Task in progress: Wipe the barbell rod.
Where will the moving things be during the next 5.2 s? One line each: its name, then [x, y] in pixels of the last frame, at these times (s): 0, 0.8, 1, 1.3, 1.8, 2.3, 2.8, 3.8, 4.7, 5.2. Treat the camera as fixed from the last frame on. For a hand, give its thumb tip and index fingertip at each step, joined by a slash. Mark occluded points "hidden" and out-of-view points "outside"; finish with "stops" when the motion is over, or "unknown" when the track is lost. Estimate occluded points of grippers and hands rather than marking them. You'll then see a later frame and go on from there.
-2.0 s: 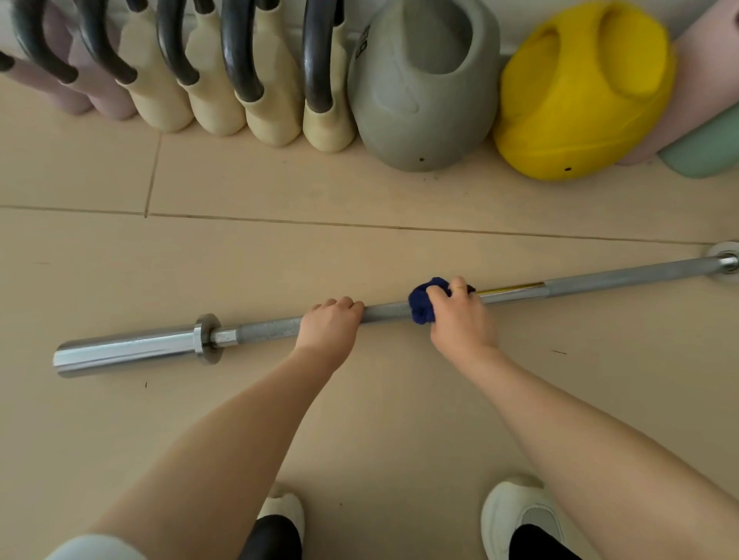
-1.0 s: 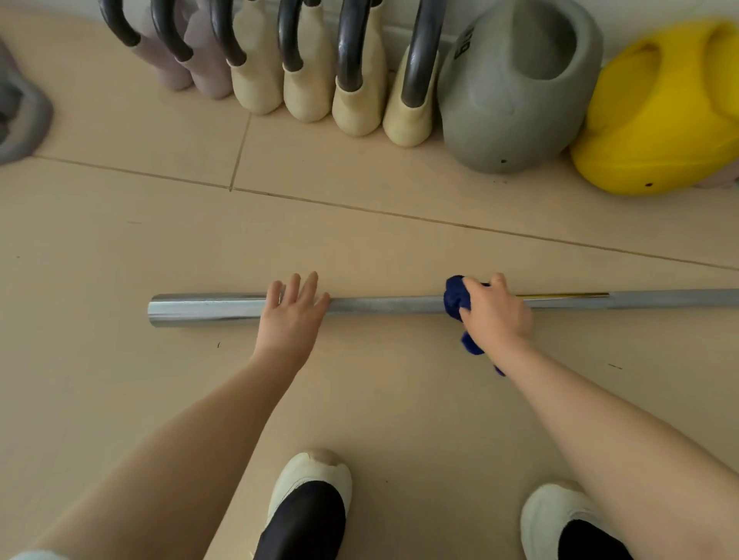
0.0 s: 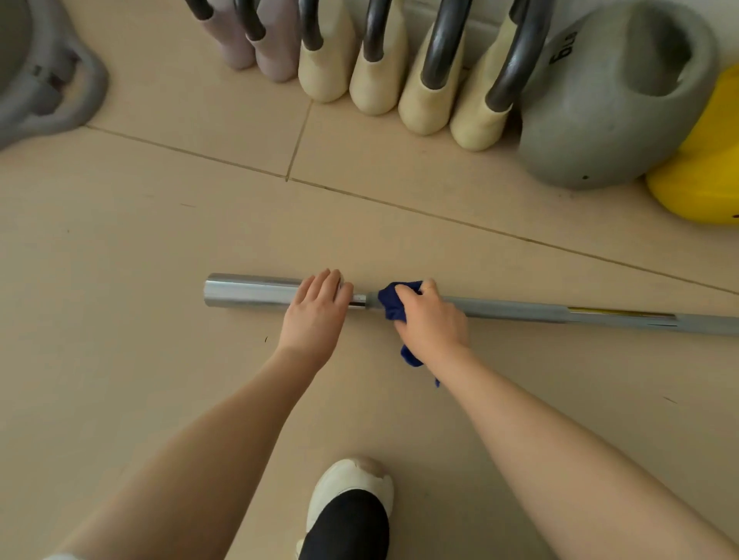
steel barbell rod: [491, 309] [474, 327] [477, 330] [501, 337] [487, 351] [485, 353] [479, 339] [452, 314] [487, 306] [531, 300]
dark blue cloth: [396, 307] [372, 316] [356, 328] [419, 335] [370, 353] [373, 352] [365, 333] [474, 322] [514, 312] [478, 303]
left hand: [320, 336]/[335, 299] [340, 338]/[341, 288] [338, 344]/[340, 303] [322, 357]/[334, 319] [341, 357]/[341, 319] [318, 389]/[331, 355] [334, 332]/[345, 295] [337, 324]/[361, 292] [339, 352]/[376, 311] [389, 323]/[415, 277]
right hand: [400, 312]/[403, 297] [371, 318]/[377, 308] [351, 334]/[354, 321] [421, 325]/[422, 319] [369, 359]/[370, 338] [379, 366]/[366, 338] [354, 349]/[345, 321] [484, 320]/[486, 291] [514, 322]/[523, 289] [494, 318]/[480, 280]

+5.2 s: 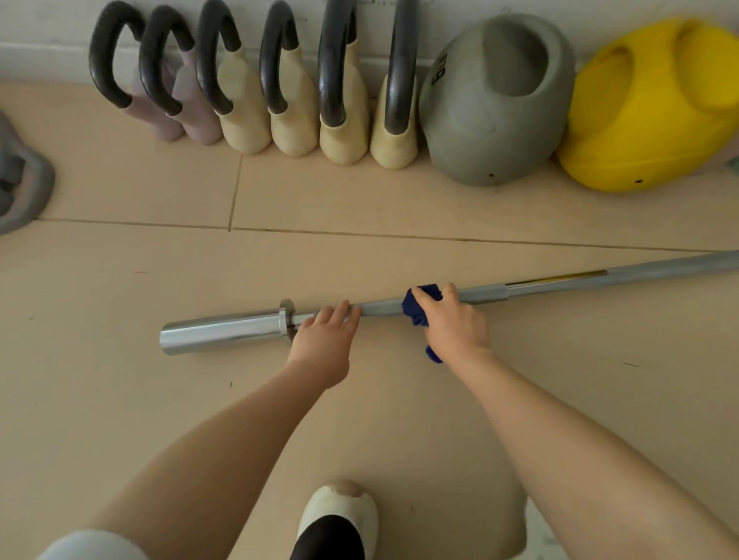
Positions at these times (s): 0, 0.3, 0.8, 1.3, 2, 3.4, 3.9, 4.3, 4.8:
steel barbell rod: [468, 296] [465, 289] [430, 294] [375, 304] [308, 316] [314, 315] [338, 318] [324, 319] [331, 302]
dark blue cloth: [420, 308] [407, 308] [336, 344] [238, 324] [208, 325] [227, 318] [265, 305] [183, 334] [196, 320]
left hand: [341, 345]/[358, 296] [344, 335]/[354, 287] [265, 316]/[266, 273] [162, 296]/[134, 296] [122, 304]/[176, 322] [148, 333]/[177, 331] [166, 347]/[174, 342] [166, 346]/[174, 342] [167, 319]/[171, 323]
right hand: [437, 320]/[418, 286] [417, 312]/[411, 290] [324, 324]/[308, 323] [242, 334]/[239, 306] [203, 336]/[198, 309] [217, 301]/[216, 311] [261, 284]/[284, 293] [206, 340]/[200, 328] [222, 331]/[210, 313]

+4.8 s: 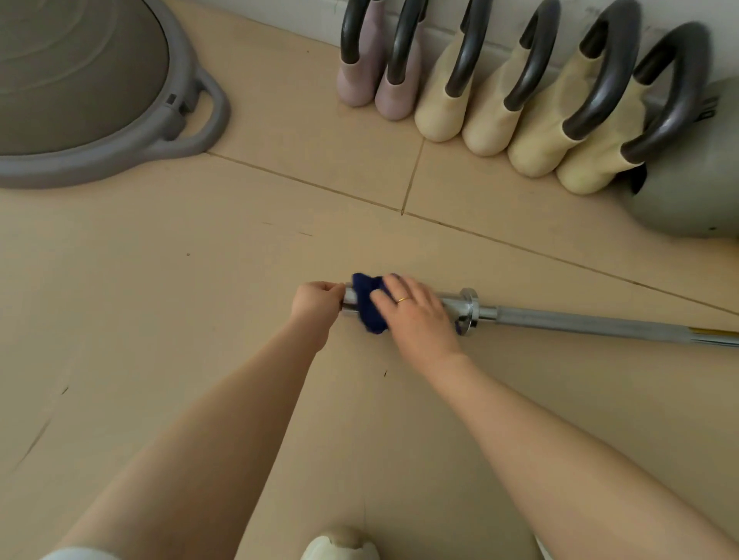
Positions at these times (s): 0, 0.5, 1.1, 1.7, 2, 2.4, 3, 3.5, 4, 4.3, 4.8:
steel barbell rod: [548, 320] [531, 307] [527, 293] [515, 287] [522, 280] [521, 281] [523, 307] [528, 310] [524, 332] [525, 341] [536, 343]
dark blue cloth: [372, 300] [372, 295] [379, 282] [355, 285] [424, 295] [381, 292] [364, 314] [420, 278] [383, 296] [339, 313] [372, 319]
left hand: [340, 291]/[347, 297] [330, 289]/[340, 276] [345, 263]/[359, 257] [325, 259]/[356, 264] [339, 253]/[355, 255] [336, 254]/[356, 255] [327, 282]/[351, 297] [350, 290]/[348, 289] [350, 313]/[343, 319] [347, 330]/[346, 318] [350, 324]/[343, 314]
right hand: [399, 318]/[388, 297] [381, 310]/[362, 271] [405, 309]/[382, 276] [377, 301]/[352, 296] [438, 297]/[446, 308] [407, 296]/[409, 311] [370, 338]/[364, 304] [420, 286]/[432, 257] [392, 293]/[388, 285] [344, 309]/[329, 300] [387, 312]/[358, 300]

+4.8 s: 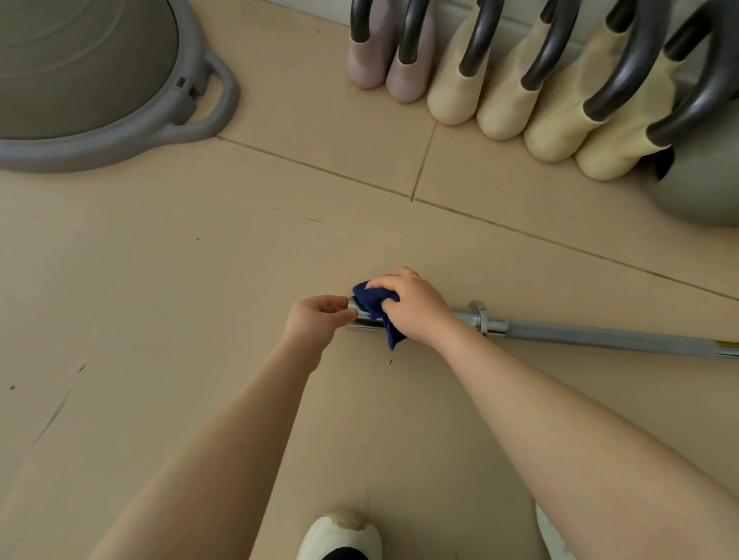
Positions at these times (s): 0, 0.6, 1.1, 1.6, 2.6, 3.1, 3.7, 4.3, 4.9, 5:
steel barbell rod: [545, 334] [552, 319] [541, 315] [547, 292] [532, 282] [548, 277] [557, 271] [590, 275] [600, 277] [604, 277]
dark blue cloth: [378, 306] [416, 293] [363, 287] [431, 281] [376, 266] [395, 268] [409, 267] [491, 264] [491, 276] [487, 273]
left hand: [355, 311]/[349, 301] [342, 285]/[351, 284] [316, 276]/[356, 283] [324, 253]/[351, 260] [322, 238]/[358, 251] [357, 243]/[359, 241] [377, 267]/[366, 236] [459, 279]/[469, 241] [447, 286]/[468, 245] [446, 285]/[467, 243]
right hand: [392, 299]/[364, 287] [431, 303]/[413, 276] [367, 321]/[345, 289] [447, 330]/[425, 296] [389, 295]/[374, 281] [414, 300]/[405, 297] [429, 292]/[407, 280] [497, 284]/[491, 250] [505, 269]/[489, 258] [504, 267]/[491, 252]

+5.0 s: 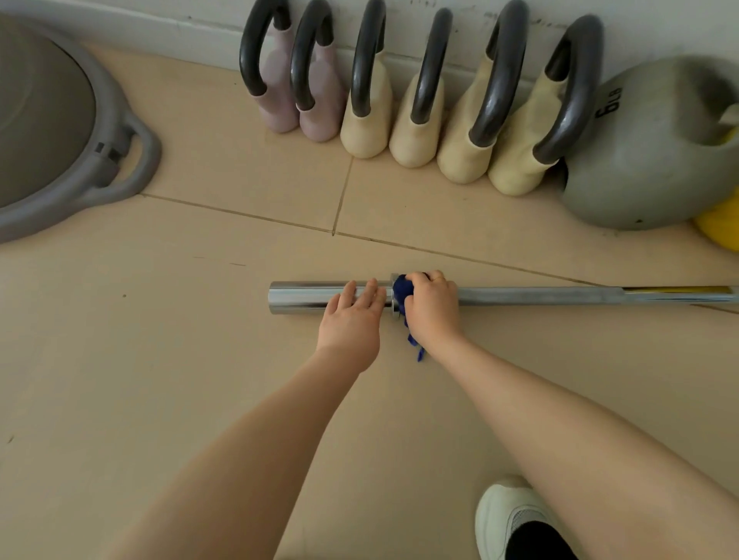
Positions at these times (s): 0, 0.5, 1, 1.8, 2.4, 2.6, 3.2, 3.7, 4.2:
steel barbell rod: [508, 296] [566, 296] [539, 293] [531, 296] [532, 296] [534, 296] [533, 298] [559, 295] [536, 299]
dark blue cloth: [405, 300] [496, 328] [472, 303] [469, 299] [470, 297] [468, 302] [463, 298] [478, 291] [562, 290]
left hand: [361, 318]/[380, 274] [379, 325]/[385, 273] [405, 297]/[410, 266] [402, 303]/[410, 272] [402, 307]/[408, 276] [402, 308]/[408, 278] [402, 311]/[406, 281] [401, 312]/[406, 279] [420, 304]/[426, 270]
right hand: [418, 294]/[409, 279] [509, 302]/[497, 297] [430, 327]/[431, 298] [437, 305]/[436, 280] [444, 304]/[444, 277] [431, 291]/[443, 286] [434, 307]/[450, 280] [480, 284]/[491, 281] [583, 290]/[579, 271]

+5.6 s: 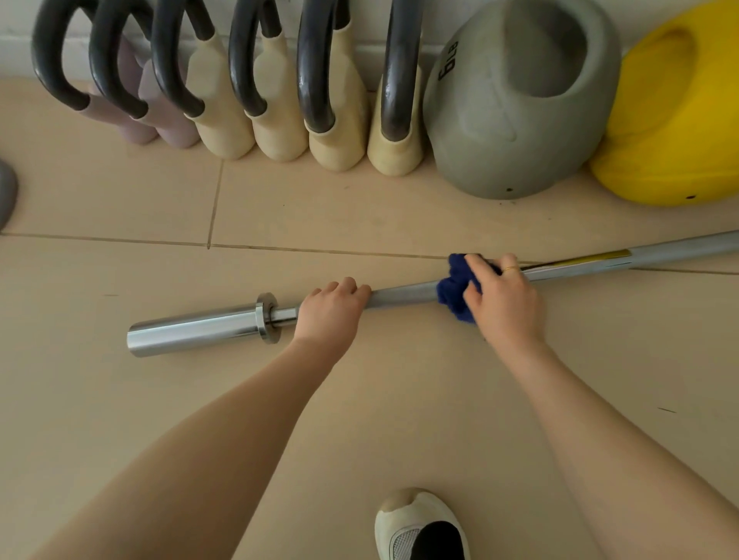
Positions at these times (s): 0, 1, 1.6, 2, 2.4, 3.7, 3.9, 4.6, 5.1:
steel barbell rod: [427, 292] [409, 282] [397, 274] [386, 274] [393, 273] [422, 285] [423, 305] [456, 344] [456, 371]
dark blue cloth: [463, 286] [333, 283] [323, 293] [289, 305] [406, 322] [449, 288] [454, 313] [537, 335] [506, 363]
left hand: [343, 299]/[364, 279] [263, 355]/[275, 308] [274, 303]/[286, 267] [270, 303]/[286, 268] [270, 306]/[287, 265] [358, 293]/[353, 268] [357, 312]/[353, 296] [361, 360]/[361, 339] [358, 385]/[360, 358]
right hand: [472, 285]/[470, 261] [336, 310]/[326, 298] [334, 281]/[326, 255] [280, 300]/[284, 274] [413, 310]/[429, 291] [457, 270]/[458, 261] [462, 294]/[453, 278] [550, 315]/[553, 308] [519, 343]/[513, 332]

